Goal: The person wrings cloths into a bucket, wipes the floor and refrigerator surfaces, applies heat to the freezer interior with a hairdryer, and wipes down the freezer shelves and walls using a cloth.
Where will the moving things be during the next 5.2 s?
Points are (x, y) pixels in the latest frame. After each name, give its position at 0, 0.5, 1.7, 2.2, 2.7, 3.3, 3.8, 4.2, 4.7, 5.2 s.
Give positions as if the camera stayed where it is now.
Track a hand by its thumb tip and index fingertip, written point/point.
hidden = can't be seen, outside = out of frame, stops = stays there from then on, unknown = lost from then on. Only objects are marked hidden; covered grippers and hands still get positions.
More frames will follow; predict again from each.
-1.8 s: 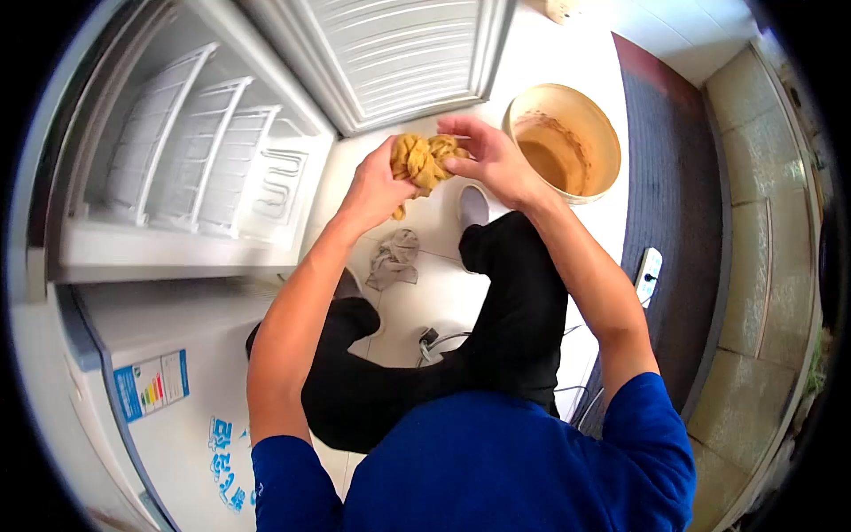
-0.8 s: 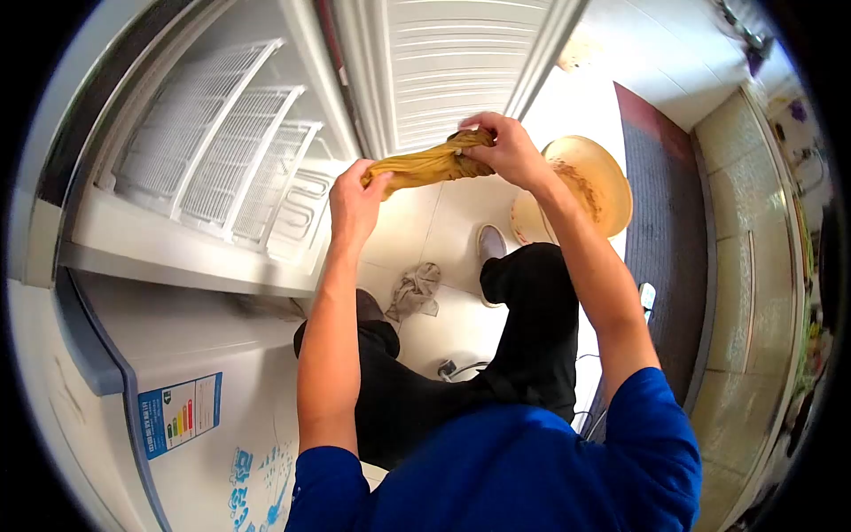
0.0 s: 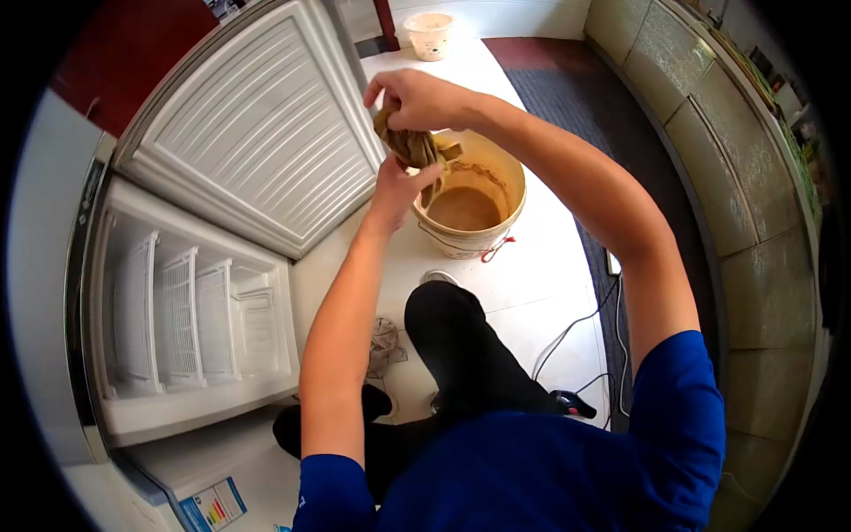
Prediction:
yellow cloth: (414, 144) (440, 177) (458, 174) (467, 163) (465, 168) (457, 155) (455, 158) (457, 175) (293, 255) (211, 328)
left hand: (436, 167)/(419, 135) (419, 166)/(419, 144) (438, 151)/(451, 160) (459, 160)/(452, 152) (456, 158)/(457, 154) (475, 166)/(466, 163) (473, 162)/(459, 162) (436, 185)/(436, 167) (277, 266)/(273, 263) (234, 324)/(217, 313)
right hand: (400, 119)/(376, 104) (482, 145)/(459, 166) (463, 179)/(464, 157) (463, 168)/(469, 172) (468, 180)/(467, 178) (464, 146)/(465, 140) (459, 143)/(462, 136) (450, 184)/(444, 166) (359, 241)/(351, 219) (362, 297)/(352, 287)

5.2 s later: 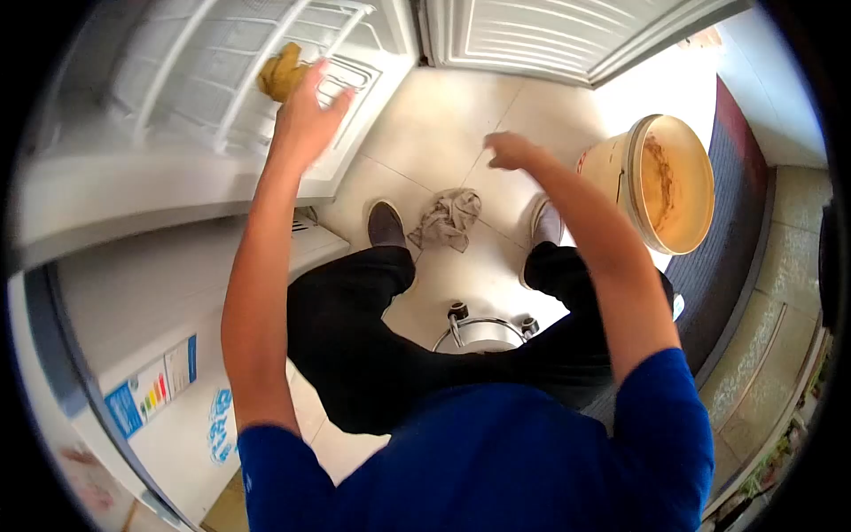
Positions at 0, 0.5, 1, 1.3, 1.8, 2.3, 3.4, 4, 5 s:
grey rag: (447, 219) (443, 207) (522, 158) (647, 126) (766, 161) (758, 179) (756, 168) (717, 197) (711, 166)
left hand: (347, 91)/(326, 58) (372, 193)/(371, 148) (442, 192)/(441, 145) (603, 152)/(596, 85) (736, 105)/(738, 102) (747, 114)/(751, 117) (728, 181)/(727, 154) (728, 155)/(729, 153) (721, 155)/(720, 151)
right hand: (489, 166)/(484, 148) (447, 216)/(446, 197) (516, 147)/(527, 129) (653, 82)/(656, 75) unknown

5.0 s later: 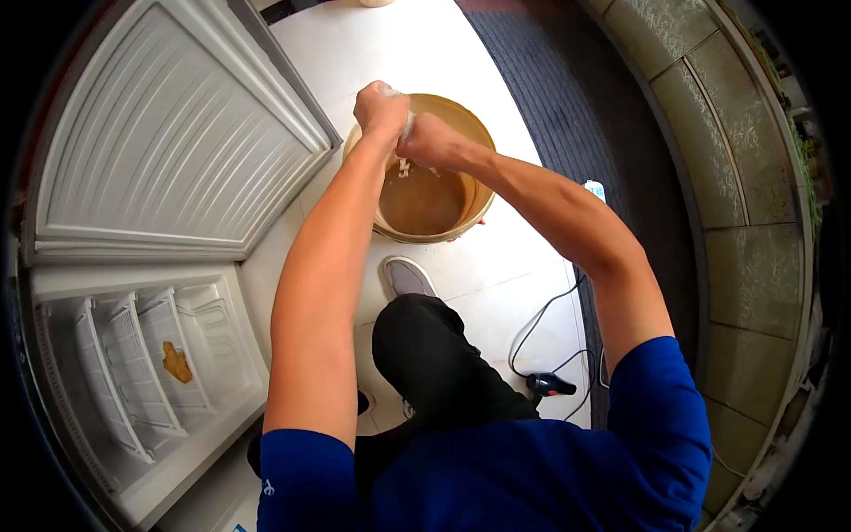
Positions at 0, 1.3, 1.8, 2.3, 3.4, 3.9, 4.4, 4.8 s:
grey rag: (403, 125) (444, 156) hidden hidden (331, 195) (285, 309) (283, 286) (258, 312)
left hand: (402, 102)/(396, 102) (434, 99)/(418, 106) (410, 105)/(411, 106) (403, 120)/(400, 119) (334, 204)/(306, 188) (259, 308)/(268, 304) (265, 384)/(248, 355) (253, 408)/(243, 382)
right hand: (391, 147)/(397, 146) (402, 149)/(413, 154) (397, 149)/(407, 144) (394, 163)/(408, 155) (349, 193)/(344, 175) (285, 304)/(289, 286) (272, 279)/(285, 274) (250, 302)/(260, 294)

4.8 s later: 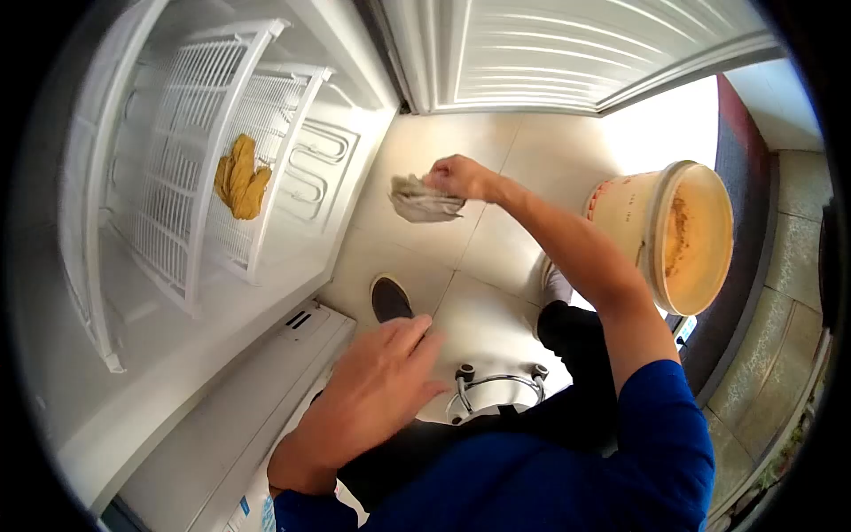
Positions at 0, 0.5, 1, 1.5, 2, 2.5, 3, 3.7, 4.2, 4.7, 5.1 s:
grey rag: (423, 198) (392, 167) (374, 195) (340, 255) (429, 144) (375, 211) (410, 162) (328, 146) (338, 142) (330, 141) (325, 150)
left hand: (438, 388)/(440, 337) (409, 365)/(406, 308) (408, 361)/(406, 302) (418, 368)/(420, 307) (408, 358)/(407, 299) (422, 365)/(423, 305) (419, 372)/(420, 316) stops
right hand: (428, 182)/(438, 179) (406, 182)/(391, 161) (378, 199)/(380, 189) (337, 257)/(348, 243) (431, 174)/(419, 164) (375, 231)/(368, 214) (421, 154)/(419, 140) (338, 181)/(325, 173) (339, 168)/(328, 156) (339, 170)/(327, 152) (312, 196)/(305, 167)

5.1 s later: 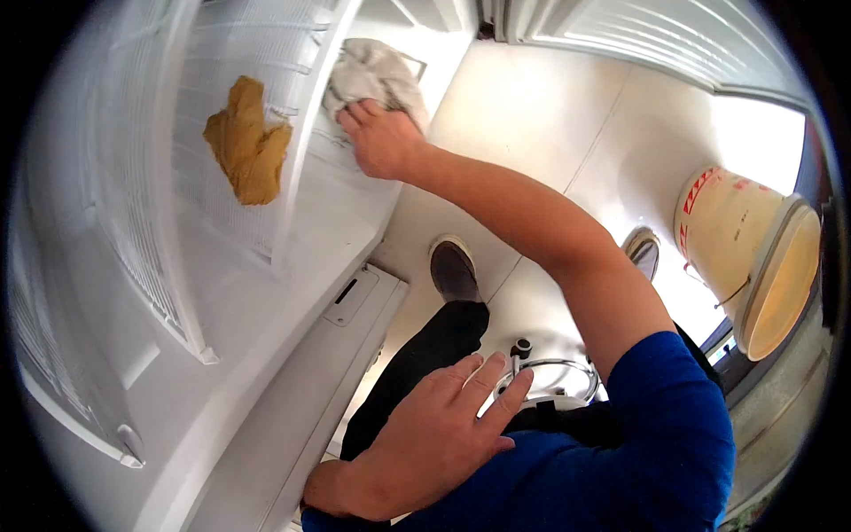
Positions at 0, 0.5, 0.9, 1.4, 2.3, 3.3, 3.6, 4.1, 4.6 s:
grey rag: (375, 82) (397, 93) (326, 93) (307, 129) (358, 142) (405, 121) (366, 170) (351, 180) (362, 185)
left hand: (508, 446)/(528, 377) (509, 451)/(534, 383) (496, 443)/(518, 371) (489, 436)/(505, 360) (499, 437)/(520, 364) (502, 443)/(525, 377) (509, 446)/(528, 384) (502, 440)/(513, 381) (510, 435)/(511, 370)
right hand: (357, 145)/(347, 106) (385, 146)/(385, 123) (324, 148)/(311, 128) (302, 193)/(292, 179) (371, 206)/(359, 185) (404, 190)/(389, 172) (333, 169)/(305, 145) (350, 223)/(334, 199) (363, 216)/(343, 206)

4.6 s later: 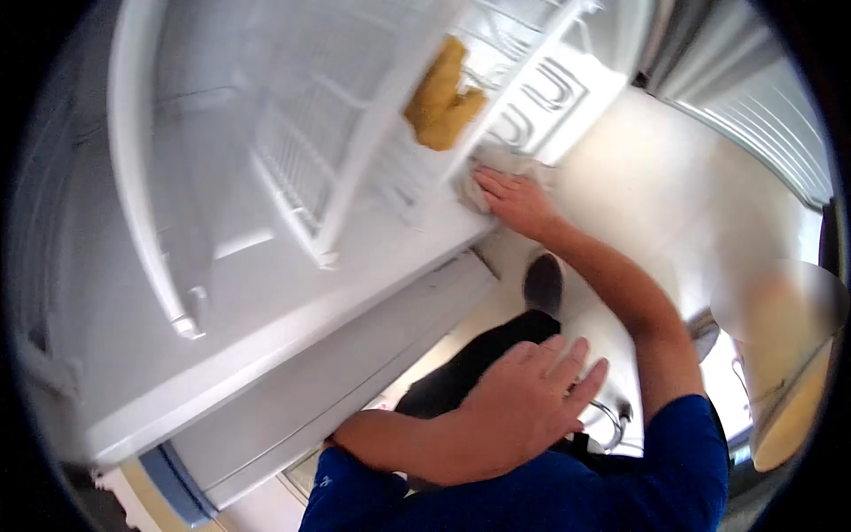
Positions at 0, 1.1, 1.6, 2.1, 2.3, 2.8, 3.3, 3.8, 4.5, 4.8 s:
grey rag: (503, 176) (526, 76) (546, 119) (547, 116) (551, 109) (571, 74) (581, 68) (692, 222) (682, 346) (662, 353)
left hand: (571, 428)/(599, 367) (554, 423)/(576, 356) (490, 364)/(448, 321) (546, 425)/(538, 378) (547, 424)/(564, 381) (547, 417)/(571, 361) (549, 420)/(578, 360) (553, 447)/(592, 400) (568, 395)/(564, 352) (546, 358)/(530, 296)
right hand: (493, 203)/(479, 187) (515, 98)/(509, 78) (528, 158)/(519, 138) (528, 159)/(519, 139) (542, 154)/(530, 130) (545, 100)/(533, 86) (582, 96)/(566, 81) (678, 188)/(687, 155) (701, 277)/(692, 265) (687, 300)/(686, 301)

